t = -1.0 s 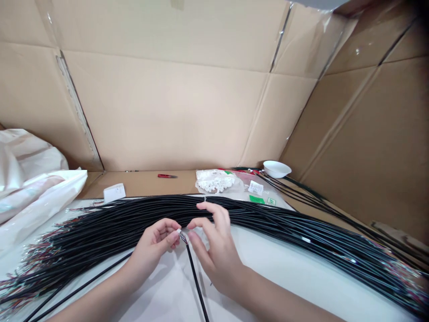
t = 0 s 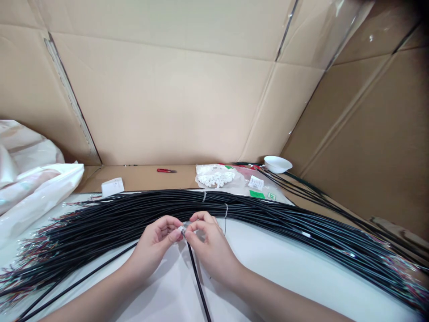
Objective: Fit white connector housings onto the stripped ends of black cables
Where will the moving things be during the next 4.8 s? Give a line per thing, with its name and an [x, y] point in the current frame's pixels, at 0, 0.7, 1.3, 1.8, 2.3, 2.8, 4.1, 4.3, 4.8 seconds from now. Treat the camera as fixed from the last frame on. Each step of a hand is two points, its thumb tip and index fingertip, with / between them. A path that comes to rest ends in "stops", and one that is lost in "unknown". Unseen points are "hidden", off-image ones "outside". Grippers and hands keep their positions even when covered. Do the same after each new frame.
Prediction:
black cable with stripped end: [199, 282] [199, 283] [203, 287] [205, 289] [206, 289] [206, 289] [202, 282] stops
right hand: [190, 230]/[186, 239] [190, 231]/[186, 240] [191, 232]/[189, 233] [192, 233]/[189, 238] [191, 233]/[190, 234] [192, 233]/[190, 236] [195, 220]/[192, 225] [195, 221]/[191, 225] [194, 226]/[191, 229]

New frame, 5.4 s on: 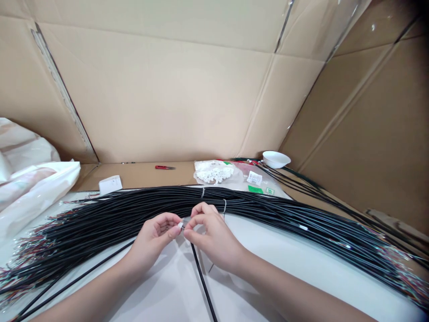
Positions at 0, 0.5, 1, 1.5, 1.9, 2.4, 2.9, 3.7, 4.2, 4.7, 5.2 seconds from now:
left hand: [182, 226]/[183, 225] [183, 229]/[185, 227] [181, 226]/[182, 226] [182, 229]/[183, 236] [180, 225]/[181, 233] [178, 223]/[182, 224] [182, 227]/[185, 226] [182, 228]/[185, 226] [183, 229]/[187, 228] [184, 231]/[187, 230] [182, 227]/[186, 225]

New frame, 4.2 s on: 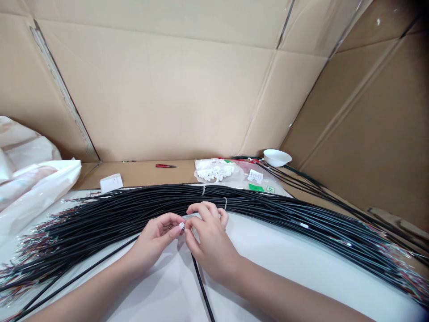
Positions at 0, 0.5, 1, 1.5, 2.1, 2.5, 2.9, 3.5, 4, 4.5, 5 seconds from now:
white connector housing: [182, 225] [183, 226] [181, 224] [182, 224] [179, 220] [176, 215] [178, 217] [179, 219] [179, 221] stops
left hand: [183, 227]/[188, 226] [185, 229]/[188, 228] [183, 225]/[187, 223] [183, 227]/[186, 224] [180, 221]/[183, 217] [177, 217]/[178, 213] [179, 219]/[181, 214] [179, 221]/[182, 217] [181, 223]/[183, 219] stops
right hand: [189, 227]/[186, 233] [190, 228]/[188, 233] [188, 226]/[187, 231] [190, 227]/[188, 230] [189, 224]/[187, 223] [194, 215]/[191, 219] [192, 218]/[189, 223] [188, 226]/[185, 232] [189, 230]/[187, 239] [189, 228]/[187, 238] [189, 227]/[189, 231]

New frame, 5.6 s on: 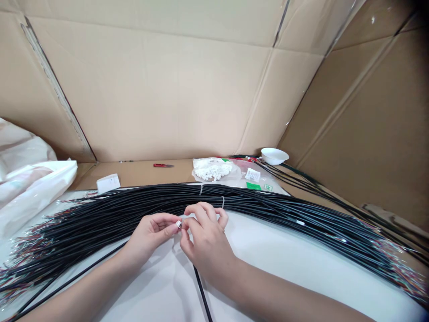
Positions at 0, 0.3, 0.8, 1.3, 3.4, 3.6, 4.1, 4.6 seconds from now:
black cable with stripped end: [200, 285] [201, 286] [200, 284] [202, 287] [372, 133] [312, 155] [315, 182] hidden
white connector housing: [178, 224] [179, 225] [179, 225] [179, 226] [265, 142] [260, 155] hidden hidden
left hand: [179, 226]/[183, 221] [180, 227]/[183, 223] [180, 226]/[183, 222] [181, 227]/[185, 223] [174, 215]/[179, 227] [175, 216]/[179, 229] [178, 220]/[180, 232] [181, 236]/[186, 244]
right hand: [187, 226]/[186, 230] [187, 227]/[185, 232] [188, 227]/[186, 233] [187, 228]/[185, 232] [388, 147]/[361, 134] [336, 166]/[315, 153] [328, 189]/[319, 186] [243, 213]/[229, 201]

